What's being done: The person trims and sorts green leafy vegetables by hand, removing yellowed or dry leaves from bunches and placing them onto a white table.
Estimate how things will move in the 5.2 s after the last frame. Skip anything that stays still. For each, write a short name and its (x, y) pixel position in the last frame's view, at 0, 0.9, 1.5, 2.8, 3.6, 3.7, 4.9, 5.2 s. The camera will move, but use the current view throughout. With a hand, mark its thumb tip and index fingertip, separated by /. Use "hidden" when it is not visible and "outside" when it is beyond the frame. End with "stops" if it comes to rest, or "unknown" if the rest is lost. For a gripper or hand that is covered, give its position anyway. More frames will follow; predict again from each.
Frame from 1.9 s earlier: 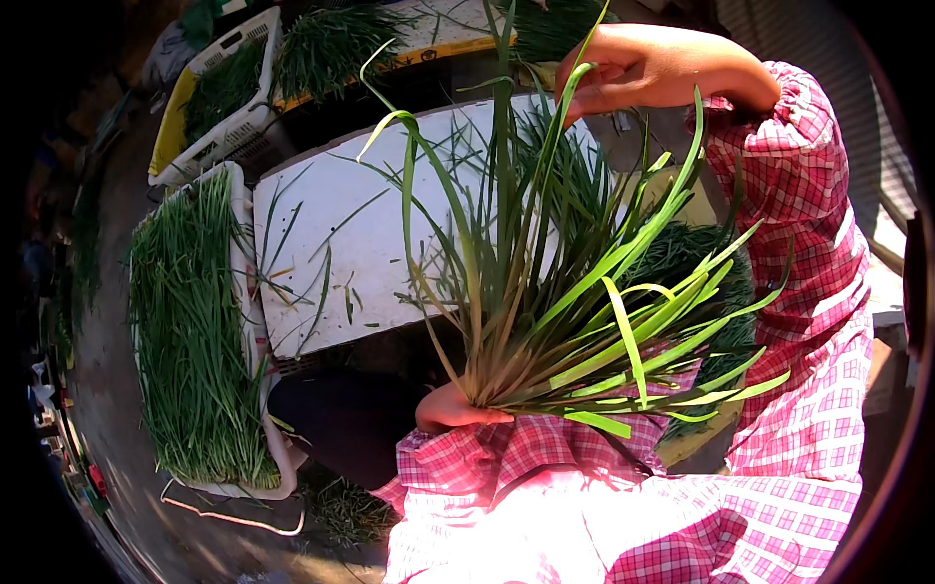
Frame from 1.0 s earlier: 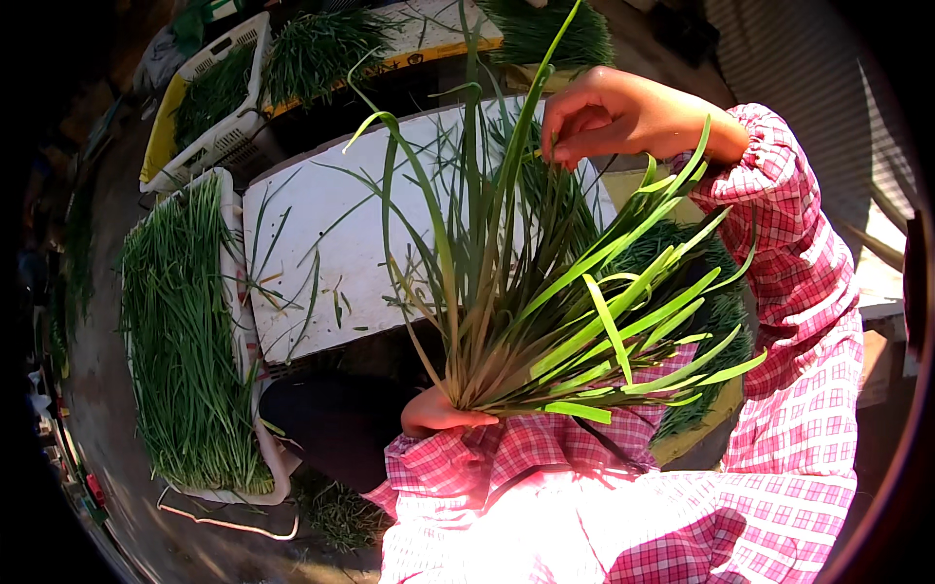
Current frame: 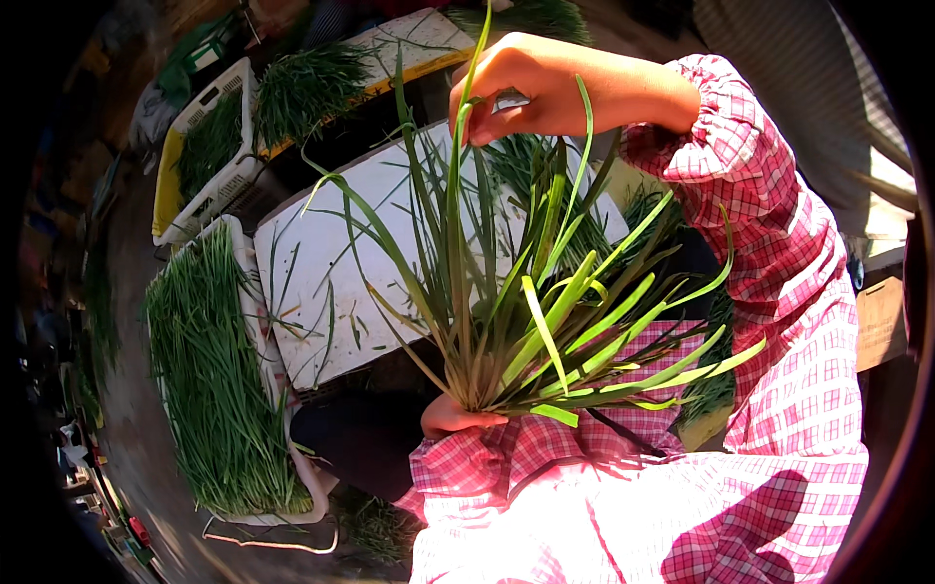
bunch of long green chives: (511, 299) (512, 303) (512, 301) (522, 286) (443, 253) (444, 254) (452, 241) (444, 237)
left hand: (502, 430)/(515, 398) (507, 429)/(522, 396) (502, 423)/(519, 379) (513, 415)/(525, 366) (489, 350)/(481, 341) (489, 348)/(481, 340) (496, 335)/(486, 329) (489, 334)/(481, 326)
right hand: (485, 144)/(470, 138) (473, 222)/(469, 207) (519, 257)/(505, 239) (534, 207)/(515, 208) (543, 356)/(517, 336) (522, 341)/(497, 320) (450, 289)/(456, 278) (482, 276)/(487, 268)

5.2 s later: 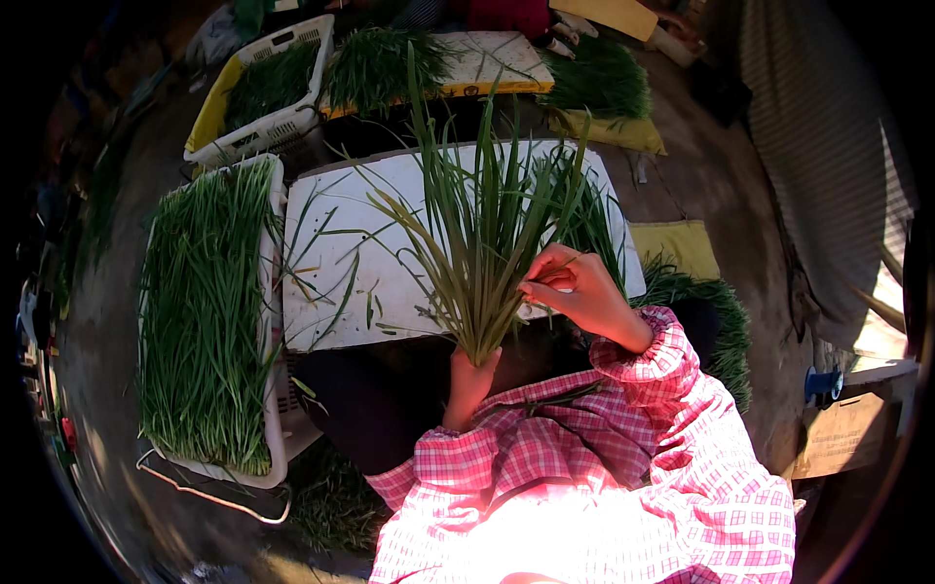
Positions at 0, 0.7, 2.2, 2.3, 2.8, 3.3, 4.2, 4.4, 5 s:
bunch of long green chives: (479, 248) (488, 244) (469, 246) (470, 245) (461, 252) (466, 263) (504, 294) stops
left hand: (497, 350)/(491, 341) (497, 344)/(490, 334) (486, 346)/(480, 336) (486, 346)/(481, 338) (494, 349)/(487, 349) (493, 383)/(493, 371) (499, 413)/(509, 393) (500, 420)/(511, 401) (494, 421)/(504, 403)
right hand: (528, 288)/(532, 283) (585, 311)/(563, 297) (600, 217)/(582, 204) (609, 222)/(592, 208) (654, 196)/(643, 188) (685, 84)/(655, 92) (632, 182)/(629, 188) (647, 190)/(637, 191) (677, 143)/(672, 132)

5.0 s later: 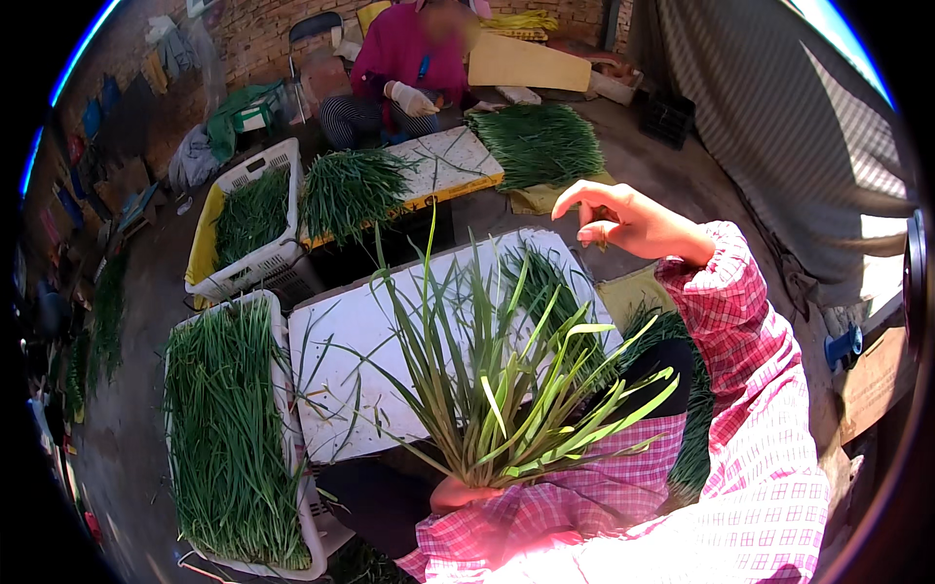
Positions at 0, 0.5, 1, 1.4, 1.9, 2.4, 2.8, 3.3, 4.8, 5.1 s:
bunch of long green chives: (494, 391) (427, 387) (415, 382) (478, 377) (512, 366) (496, 369) (483, 364) (475, 346) (452, 352) (447, 351)
left hand: (499, 495)/(507, 478) (473, 482)/(476, 481) (472, 477)/(477, 469) (505, 476)/(506, 465) (524, 487)/(526, 482) (520, 494)/(531, 479) (529, 480)/(526, 445) (531, 433)/(500, 409) (483, 429)/(454, 420) (472, 435)/(439, 424)
right hand: (591, 235)/(582, 229) (528, 453)/(507, 436) (562, 416)/(536, 406) (522, 477)/(491, 463) (518, 457)/(487, 426) (511, 465)/(475, 430) (491, 446)/(479, 409) (475, 433)/(478, 384) (523, 386)/(527, 381) (564, 390)/(558, 380)

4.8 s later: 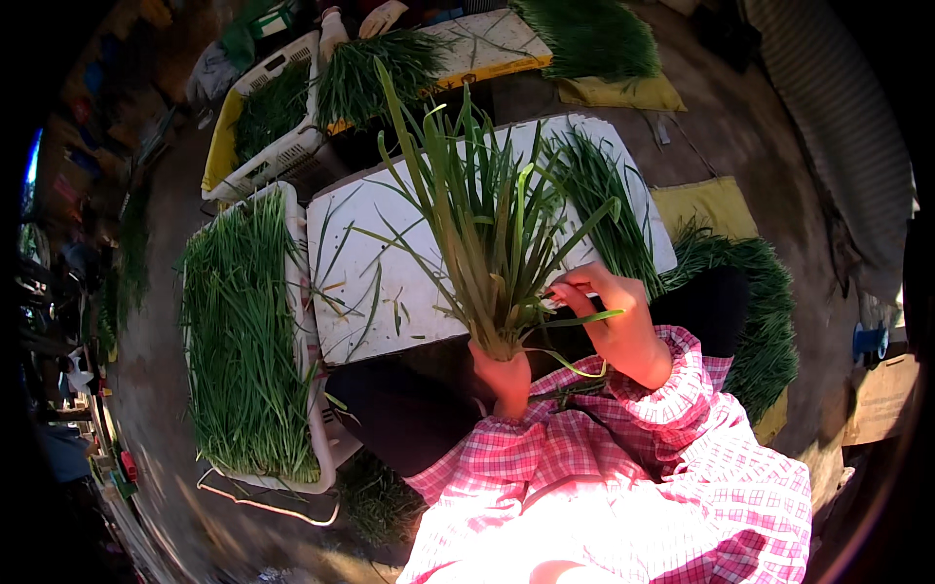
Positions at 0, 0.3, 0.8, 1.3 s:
left hand: (511, 334)/(478, 320) (498, 340)/(462, 325) (496, 337)/(459, 323) (500, 339)/(467, 326)
right hand: (563, 289)/(569, 284) (610, 301)/(605, 287) (616, 269)/(604, 256) (528, 290)/(519, 261)

